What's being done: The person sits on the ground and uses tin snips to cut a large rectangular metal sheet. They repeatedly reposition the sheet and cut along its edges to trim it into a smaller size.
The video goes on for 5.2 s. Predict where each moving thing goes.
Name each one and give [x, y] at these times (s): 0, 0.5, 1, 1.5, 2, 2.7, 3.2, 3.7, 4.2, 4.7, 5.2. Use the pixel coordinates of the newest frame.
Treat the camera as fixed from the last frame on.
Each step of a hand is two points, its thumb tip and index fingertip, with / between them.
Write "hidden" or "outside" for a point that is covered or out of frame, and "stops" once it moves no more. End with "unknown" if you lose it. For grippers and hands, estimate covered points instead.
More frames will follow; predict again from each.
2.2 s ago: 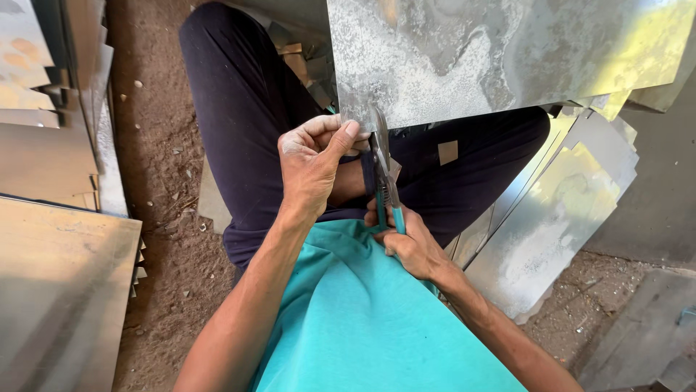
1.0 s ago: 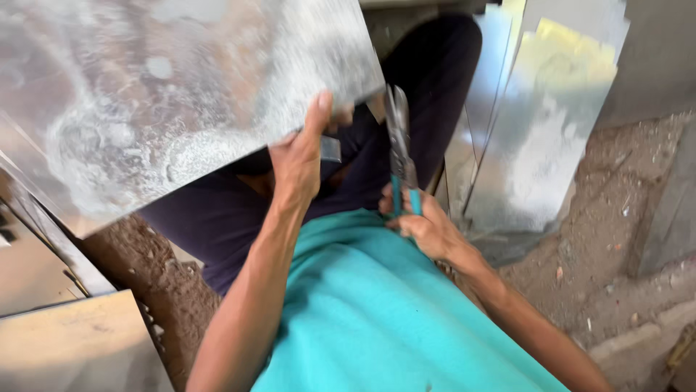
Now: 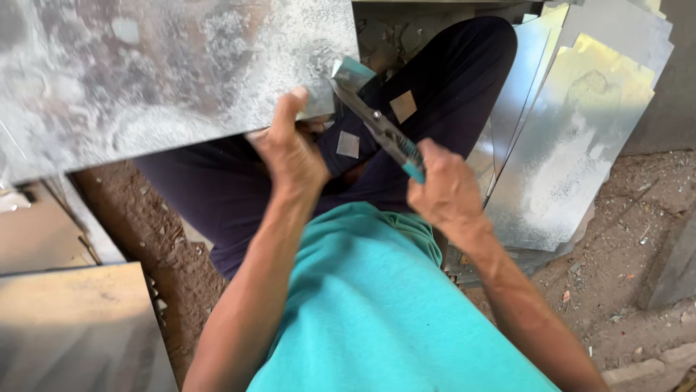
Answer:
tin snips with teal handles: [383, 128] [373, 157] [317, 181] [310, 176] [352, 183] [421, 144] [414, 144] [400, 156] [352, 171] [319, 171] [328, 161]
large mottled metal sheet: [169, 71] [148, 80] [313, 44] [304, 57] [256, 61] [244, 49] [231, 37] [166, 43] [375, 11] [367, 31] [384, 33]
left hand: [306, 69]/[313, 74] [106, 140]/[129, 127] [225, 149]/[224, 139] [229, 159]/[229, 148] [194, 109]/[232, 131] [401, 95]/[400, 87] [374, 76]/[372, 74] [222, 112]/[227, 119] [254, 123]/[266, 120] [252, 142]/[253, 132] [212, 42]/[230, 92]
right hand: [415, 177]/[413, 175] [401, 202]/[397, 200] [343, 246]/[325, 220] [336, 235]/[328, 226] [382, 232]/[367, 217] [410, 207]/[399, 176] [431, 188]/[431, 188] [424, 204]/[424, 200] [379, 233]/[363, 220] [343, 238]/[327, 215] [354, 226]/[351, 222]

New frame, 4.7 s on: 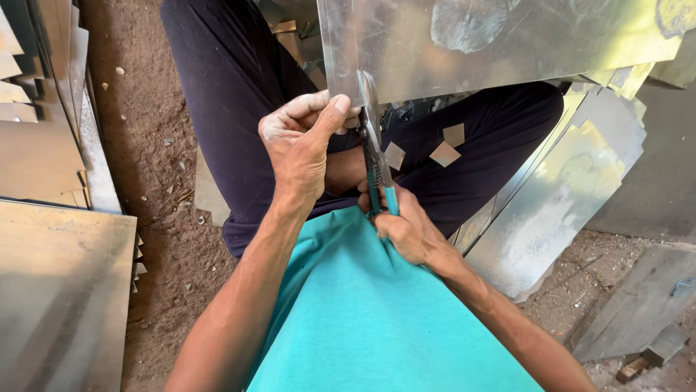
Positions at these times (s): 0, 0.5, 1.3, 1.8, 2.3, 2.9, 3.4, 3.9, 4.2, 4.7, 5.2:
tin snips with teal handles: [374, 155] [382, 150] [446, 160] [445, 149] [432, 162] [383, 152] [382, 143] [419, 173] [454, 184] [457, 174] [444, 182]
large mottled metal sheet: [489, 41] [497, 50] [345, 25] [335, 12] [304, 3] [462, 46] [463, 44] [395, 27] [356, 14] [373, 18] [372, 15]
left hand: [342, 102]/[341, 95] [347, 1]/[334, 52] [447, 107]/[446, 102] [442, 78]/[436, 83] [295, 65]/[304, 77] [345, 96]/[343, 89] [352, 91]/[350, 91] [360, 57]/[362, 92] [464, 113]/[461, 114] [468, 120]/[461, 116] [460, 113]/[451, 110]
right hand: [379, 222]/[363, 199] [387, 216]/[383, 213] [428, 219]/[417, 189] [444, 195]/[444, 199] [435, 215]/[432, 212] [386, 221]/[368, 198] [387, 207]/[380, 204] [425, 228]/[407, 203] [430, 230]/[421, 202] [434, 226]/[425, 198] [440, 221]/[437, 222]

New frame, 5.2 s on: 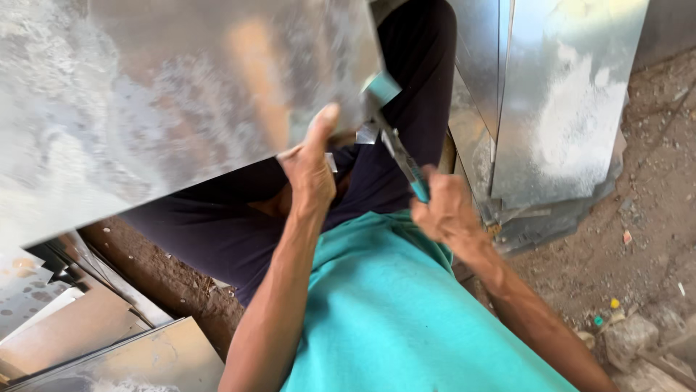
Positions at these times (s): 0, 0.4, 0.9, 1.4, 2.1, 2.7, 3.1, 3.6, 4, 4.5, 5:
tin snips with teal handles: [396, 147] [388, 144] [376, 172] [371, 174] [309, 188] [275, 177] [279, 173] [369, 141] [374, 131] [372, 133] [362, 154]
large mottled metal sheet: [174, 93] [92, 89] outside hidden hidden hidden hidden hidden hidden hidden hidden
large shiny scratched metal sheet: hidden hidden outside outside outside [261, 26] [250, 39] [138, 104] [177, 100] [159, 109] [131, 109]
left hand: [333, 102]/[334, 94] [336, 121]/[319, 107] outside [124, 53]/[4, 12] [180, 178]/[195, 171] [188, 182]/[191, 169] [95, 115]/[139, 151] [288, 105]/[294, 99] [324, 94]/[327, 82] [301, 100]/[309, 96] [181, 150]/[199, 155]
right hand: [414, 189]/[415, 190] [406, 198]/[403, 196] [401, 213]/[396, 211] [400, 216]/[396, 212] [358, 248]/[335, 224] [322, 239]/[305, 221] [323, 228]/[327, 228] [385, 215]/[363, 188] [386, 207]/[368, 176] [397, 178]/[399, 180] [396, 198]/[394, 196]

